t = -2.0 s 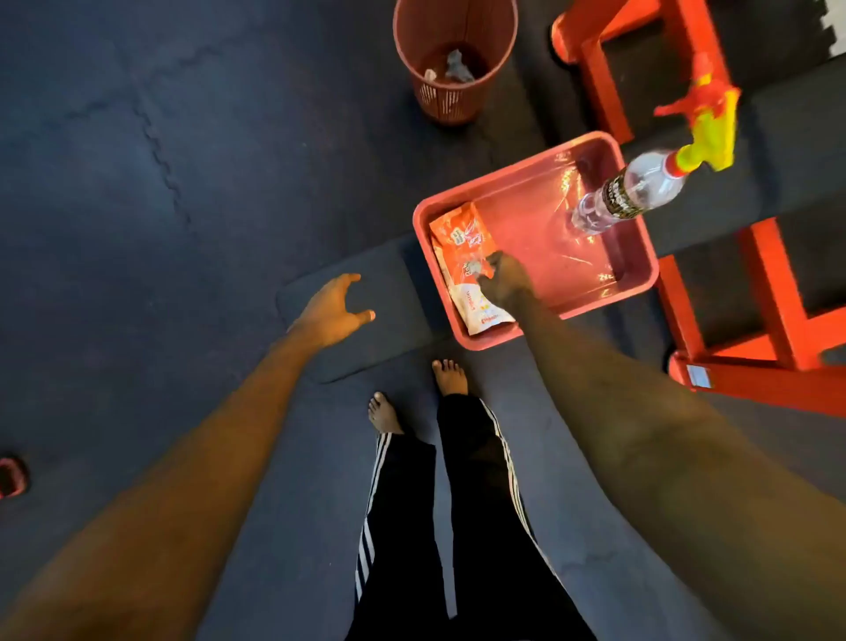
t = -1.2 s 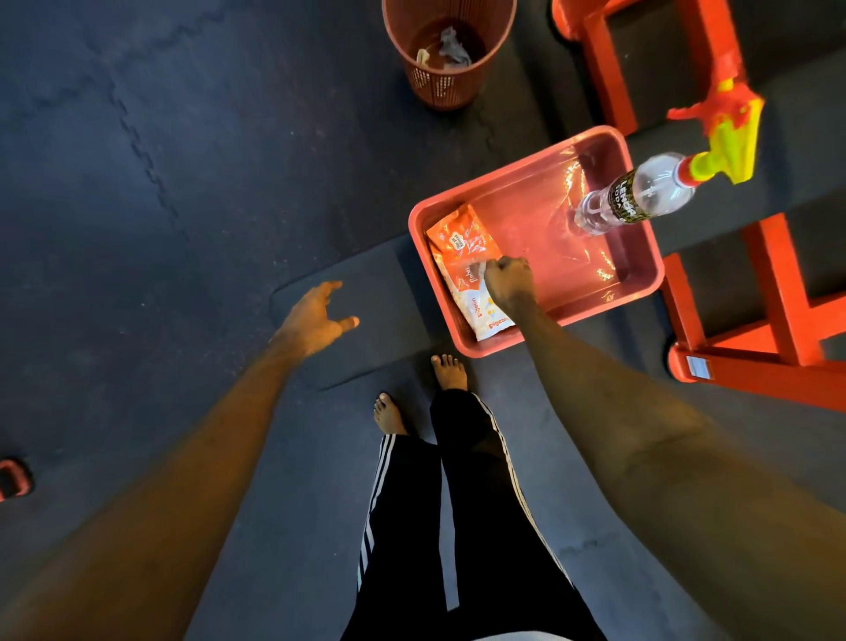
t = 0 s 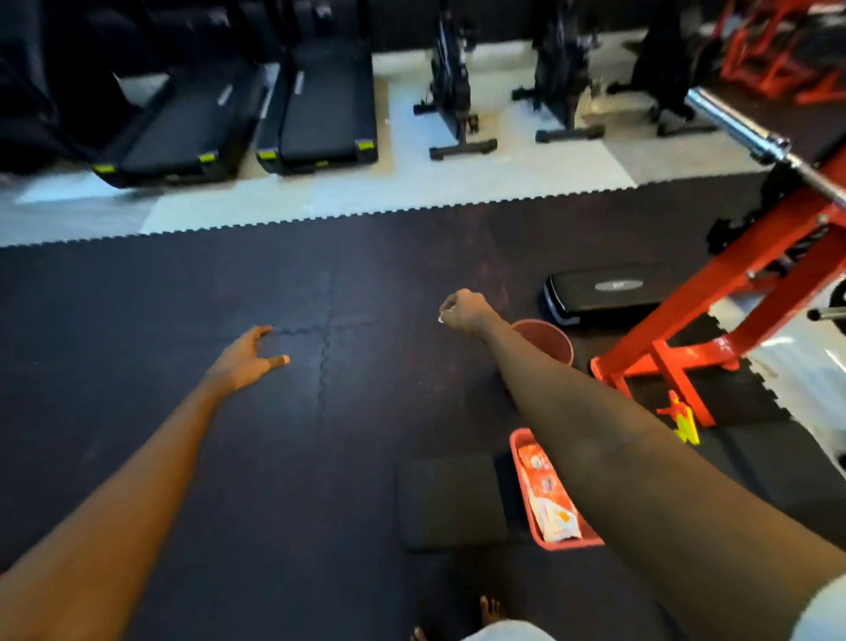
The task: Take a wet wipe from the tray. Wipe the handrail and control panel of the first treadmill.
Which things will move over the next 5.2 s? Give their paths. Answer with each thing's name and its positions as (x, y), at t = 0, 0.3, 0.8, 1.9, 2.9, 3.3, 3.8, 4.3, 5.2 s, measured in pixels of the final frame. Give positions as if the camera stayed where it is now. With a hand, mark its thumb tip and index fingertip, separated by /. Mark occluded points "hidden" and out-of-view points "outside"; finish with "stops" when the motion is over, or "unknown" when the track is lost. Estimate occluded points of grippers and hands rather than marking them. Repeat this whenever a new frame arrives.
small white wet wipe: (443, 316) (364, 227) (218, 84) outside outside outside outside stops
left hand: (287, 361)/(267, 334) (168, 311)/(142, 279) (37, 187)/(3, 156) outside outside outside outside outside outside
right hand: (451, 321)/(445, 326) (363, 234)/(370, 231) (209, 97)/(225, 83) outside outside outside outside outside outside

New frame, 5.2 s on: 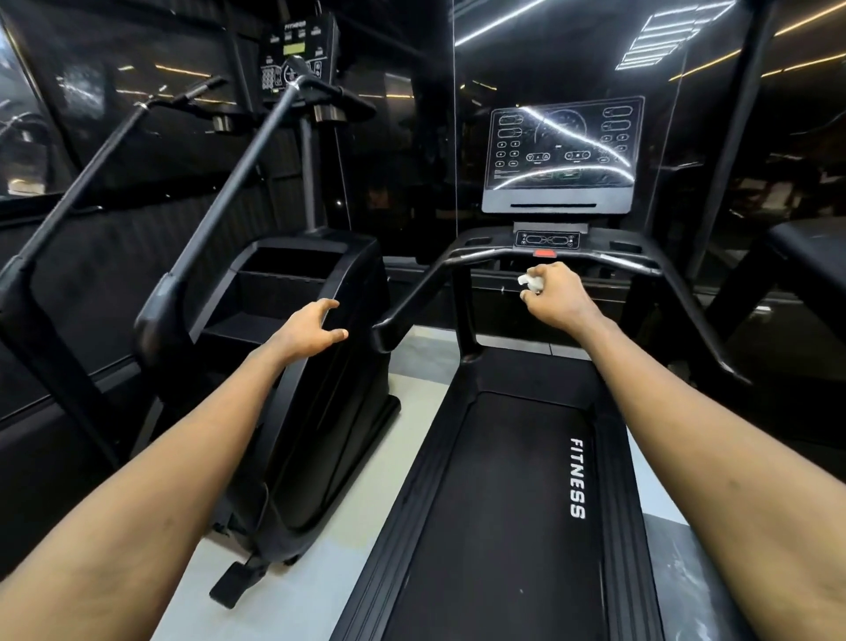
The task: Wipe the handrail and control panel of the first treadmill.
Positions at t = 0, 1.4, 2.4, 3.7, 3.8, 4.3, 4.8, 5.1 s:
small white wet wipe: (530, 282) (402, 289) (401, 290) (364, 324) (368, 322) (375, 314) (392, 297) (377, 312)
left hand: (345, 333)/(334, 305) (372, 315)/(364, 315) (370, 323)/(368, 328) (351, 363)/(354, 359) (357, 359)/(361, 357) (370, 337)/(371, 340) (363, 321)/(369, 338) (363, 329)/(368, 338)
right hand: (525, 292)/(532, 274) (408, 286)/(403, 291) (390, 300)/(390, 298) (369, 315)/(370, 322) (372, 316)/(372, 321) (381, 306)/(379, 311) (395, 294)/(391, 299) (386, 310)/(377, 316)

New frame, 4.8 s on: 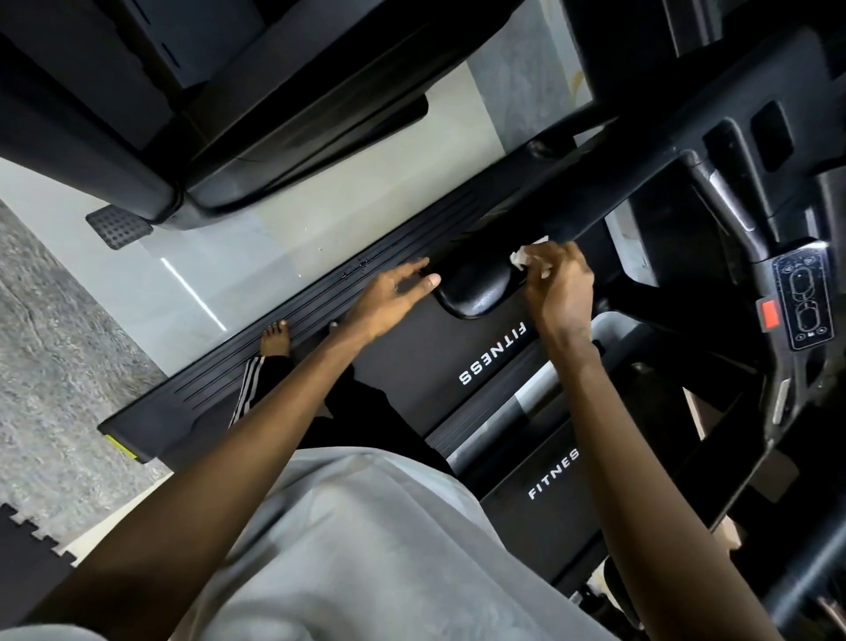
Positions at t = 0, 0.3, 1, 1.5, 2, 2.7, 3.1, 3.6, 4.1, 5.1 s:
small white wet wipe: (527, 256) (480, 260) (442, 231) (441, 232) (490, 245) (517, 241) (542, 240) (574, 212) (560, 202) (475, 215)
left hand: (442, 277)/(431, 260) (431, 269)/(429, 258) (431, 272)/(420, 264) (432, 271)/(426, 259) (446, 264)/(437, 250) (472, 273)/(450, 244) (482, 266)/(454, 243) (509, 259)/(458, 246) (498, 253)/(450, 245) (502, 245)/(452, 238)
right hand: (538, 263)/(525, 254) (493, 289)/(473, 265) (446, 248)/(450, 255) (448, 246)/(446, 250) (497, 278)/(494, 248) (511, 278)/(523, 239) (569, 251)/(546, 233) (580, 216)/(569, 208) (569, 207)/(554, 203) (483, 218)/(482, 226)

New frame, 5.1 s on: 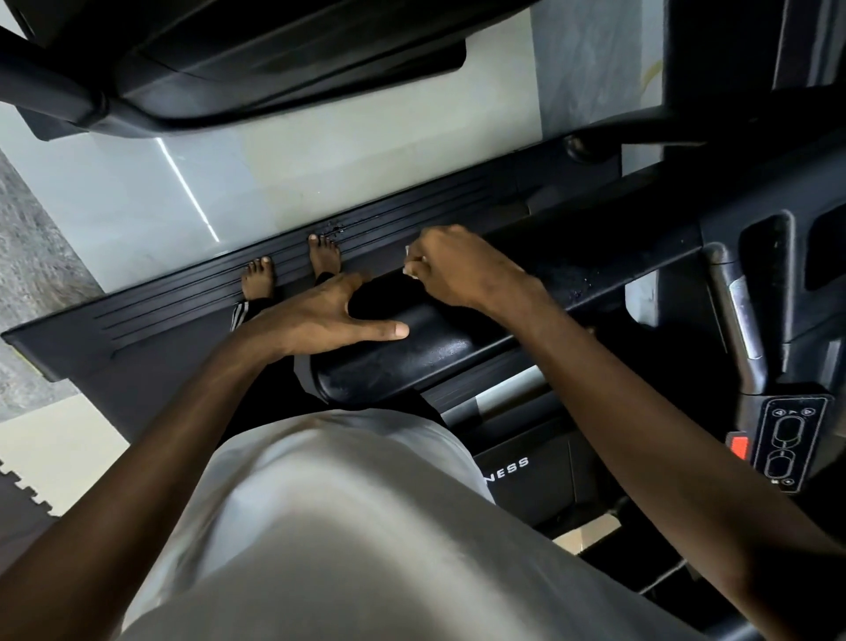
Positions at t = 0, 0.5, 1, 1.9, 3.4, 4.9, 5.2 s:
small white wet wipe: (410, 259) (442, 252) (563, 267) (607, 272) (524, 215) (638, 242) (669, 230)
left hand: (412, 328)/(377, 277) (422, 316)/(394, 265) (435, 315)/(422, 264) (500, 331)/(460, 262) (488, 297)/(452, 240) (577, 295)/(542, 224) (578, 293)/(542, 227)
right hand: (418, 267)/(416, 275) (462, 251)/(441, 252) (575, 279)/(561, 266) (612, 276)/(597, 262) (546, 210)/(544, 208) (647, 260)/(636, 249) (669, 258)/(655, 240)

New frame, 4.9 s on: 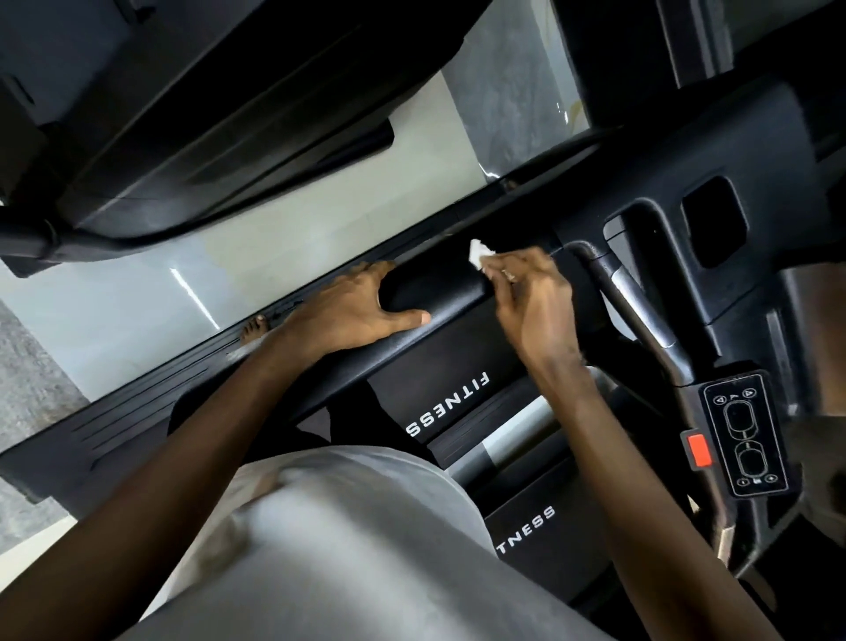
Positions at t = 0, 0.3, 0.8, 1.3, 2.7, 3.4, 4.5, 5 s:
small white wet wipe: (481, 255) (511, 238) (444, 238) (419, 232) (532, 205) (556, 267) (518, 273) (518, 275)
left hand: (428, 315)/(396, 257) (429, 314)/(396, 260) (400, 286)/(388, 272) (405, 275)/(385, 259) (431, 269)/(429, 238) (461, 318)/(458, 240) (467, 325)/(479, 269) (463, 325)/(474, 270)
right hand: (493, 270)/(484, 262) (520, 263)/(505, 250) (482, 256)/(449, 239) (444, 225)/(436, 217) (552, 226)/(538, 218) (547, 271)/(560, 264) (514, 276)/(521, 272) (513, 281)/(520, 274)

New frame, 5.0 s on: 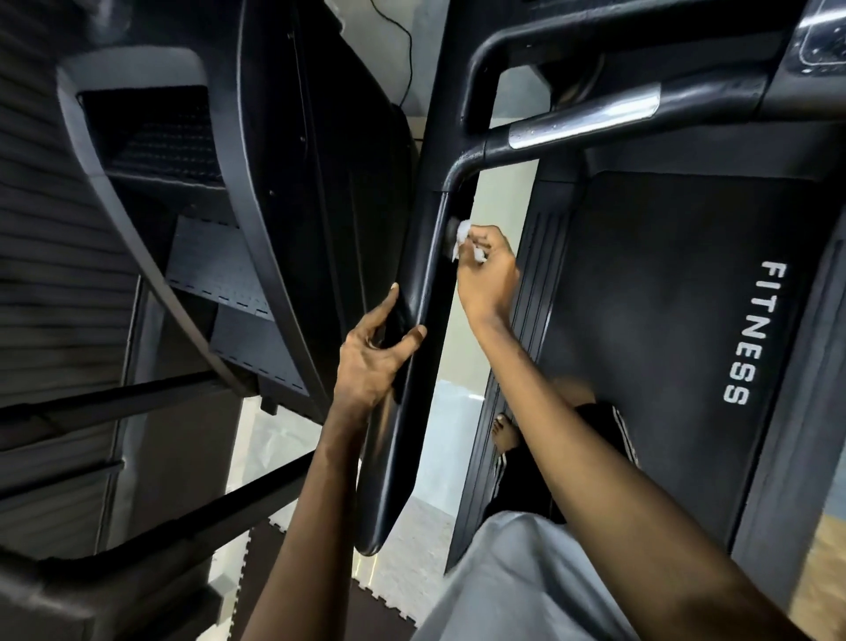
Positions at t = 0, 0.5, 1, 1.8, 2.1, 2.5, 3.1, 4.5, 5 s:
small white wet wipe: (464, 239) (434, 251) (471, 224) (444, 205) (442, 219) (441, 283) (462, 284) (410, 295) (390, 330)
left hand: (427, 333)/(402, 289) (429, 319)/(407, 281) (433, 307)/(413, 278) (423, 362)/(403, 322) (412, 375)/(396, 343) (411, 386)/(395, 356) (413, 374)/(399, 347) (391, 454)/(379, 417) (352, 471)/(355, 444)
right hand: (469, 246)/(464, 237) (456, 249)/(447, 240) (470, 233)/(466, 223) (462, 218)/(452, 199) (458, 225)/(448, 207) (450, 284)/(443, 275) (462, 299)/(456, 292) (428, 305)/(419, 295) (421, 345)/(401, 336)

